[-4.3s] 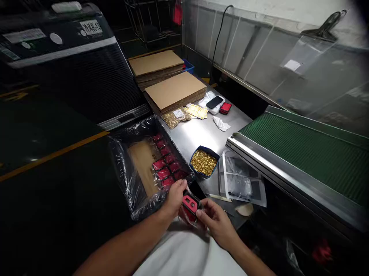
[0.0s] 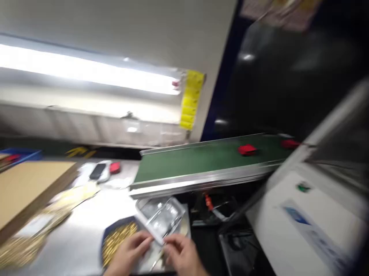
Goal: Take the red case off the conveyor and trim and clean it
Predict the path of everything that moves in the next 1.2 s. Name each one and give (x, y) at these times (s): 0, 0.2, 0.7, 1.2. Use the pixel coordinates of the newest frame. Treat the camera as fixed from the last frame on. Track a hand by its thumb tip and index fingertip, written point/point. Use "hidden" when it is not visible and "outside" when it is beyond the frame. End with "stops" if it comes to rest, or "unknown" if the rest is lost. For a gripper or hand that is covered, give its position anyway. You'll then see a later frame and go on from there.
left hand: (158, 240)/(156, 249) (150, 254)/(152, 263) (153, 268)/(153, 265) (150, 263)/(152, 261)
right hand: (163, 250)/(160, 245) (155, 261)/(151, 254) (164, 247)/(164, 248) (156, 253)/(153, 256)

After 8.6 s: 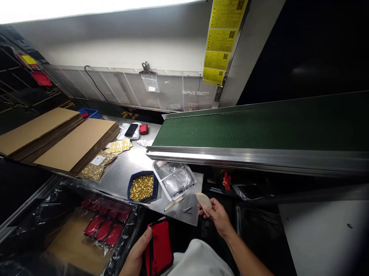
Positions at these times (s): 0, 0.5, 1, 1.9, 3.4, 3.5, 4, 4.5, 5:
red case with black rim: (160, 246) (159, 238) (143, 239) (164, 241) (151, 253) (150, 254) (138, 273) outside (130, 272)
beige half-round pad: (204, 202) (191, 209) (194, 209) (219, 214) (210, 223) (211, 224) (205, 204) (193, 197) (190, 195)
left hand: (154, 223)/(163, 219) (147, 213)/(171, 207) (126, 212)/(160, 198) (149, 212)/(175, 206) (142, 216)/(171, 211) (141, 216)/(170, 212) (130, 230)/(163, 220) outside/(151, 223) outside/(141, 221)
right hand: (204, 205)/(207, 206) (192, 218)/(193, 214) (193, 214)/(198, 214) (219, 213)/(212, 202) (199, 225)/(203, 216) (198, 228)/(202, 217) (203, 203)/(205, 203) (192, 192)/(194, 194) (158, 267)/(162, 230)

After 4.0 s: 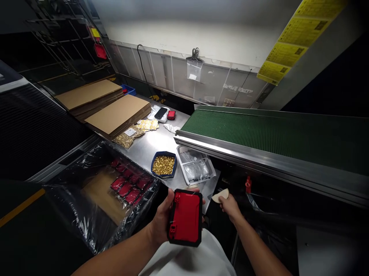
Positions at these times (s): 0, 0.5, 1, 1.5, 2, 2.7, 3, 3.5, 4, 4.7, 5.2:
red case with black rim: (186, 218) (184, 227) (188, 214) (186, 215) (188, 211) (184, 220) (186, 216) (176, 227) (170, 226) (177, 235) (177, 240)
beige half-round pad: (221, 196) (209, 187) stops
metal nail clipper: (199, 197) (199, 197) (199, 197) (199, 197) (199, 197) (199, 197) (199, 197) (199, 197) (198, 198) (211, 194) (208, 217)
left hand: (172, 189)/(197, 191) (174, 225)/(185, 191) (196, 253)/(184, 184) (192, 263)/(183, 185) (178, 248)/(187, 182) (171, 223)/(189, 183) (181, 235)/(190, 185) (173, 216)/(182, 185) (162, 223)/(173, 188) outside/(188, 205) outside/(188, 210)
right hand: (219, 195)/(221, 196) (210, 182)/(211, 185) (199, 221)/(199, 197) (208, 200)/(200, 200) (201, 190)/(199, 189) (204, 201)/(197, 197) (203, 204)/(201, 208) (211, 193)/(210, 199) (200, 200)/(199, 198) (208, 195)/(208, 188) (214, 224)/(213, 210)

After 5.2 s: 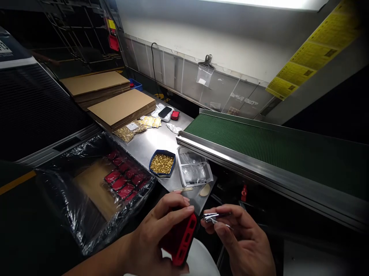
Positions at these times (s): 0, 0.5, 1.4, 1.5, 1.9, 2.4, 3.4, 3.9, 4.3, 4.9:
red case with black rim: (179, 238) (175, 239) (176, 242) (177, 243) (176, 244) (175, 241) (172, 233) (171, 213) (171, 217) (167, 231)
metal nail clipper: (211, 219) (195, 220) (191, 222) (189, 221) (194, 219) (190, 219) hidden (169, 212) (167, 219) (197, 203)
left hand: outside/(193, 209) outside/(190, 211) (184, 273)/(195, 214) (182, 273)/(195, 215) outside/(195, 215) outside/(189, 212) (180, 264)/(184, 202) (187, 223)/(180, 193) (188, 227)/(181, 195) (174, 217)/(183, 200)
right hand: (216, 226)/(215, 213) (209, 227)/(209, 216) (209, 234)/(208, 217) (207, 233)/(205, 218) (214, 228)/(213, 217) (209, 226)/(212, 218) unknown

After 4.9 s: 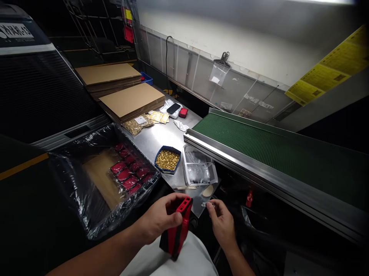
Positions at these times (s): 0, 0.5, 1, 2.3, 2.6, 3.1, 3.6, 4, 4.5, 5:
red case with black rim: (176, 228) (172, 233) (165, 224) (164, 217) (172, 211) (170, 216) (172, 220) (174, 224) (175, 227) (181, 219)
metal nail clipper: (206, 204) (199, 214) (201, 213) (200, 206) (188, 195) (171, 199) (173, 202) (175, 203) (177, 200) (188, 226)
left hand: (185, 216)/(191, 198) (164, 193)/(189, 203) (160, 191)/(183, 201) (170, 191)/(179, 201) (163, 182)/(181, 191) (162, 180)/(180, 189) (167, 182)/(183, 193) (170, 183)/(186, 201) (171, 183)/(186, 205) (168, 181)/(185, 193)
right hand: (211, 207)/(210, 206) (198, 213)/(199, 212) (201, 215)/(202, 216) (198, 206)/(198, 207) (189, 201)/(188, 194) (173, 205)/(170, 202) (179, 207)/(175, 208) (182, 209)/(174, 197) (188, 207)/(179, 196) (195, 230)/(188, 217)

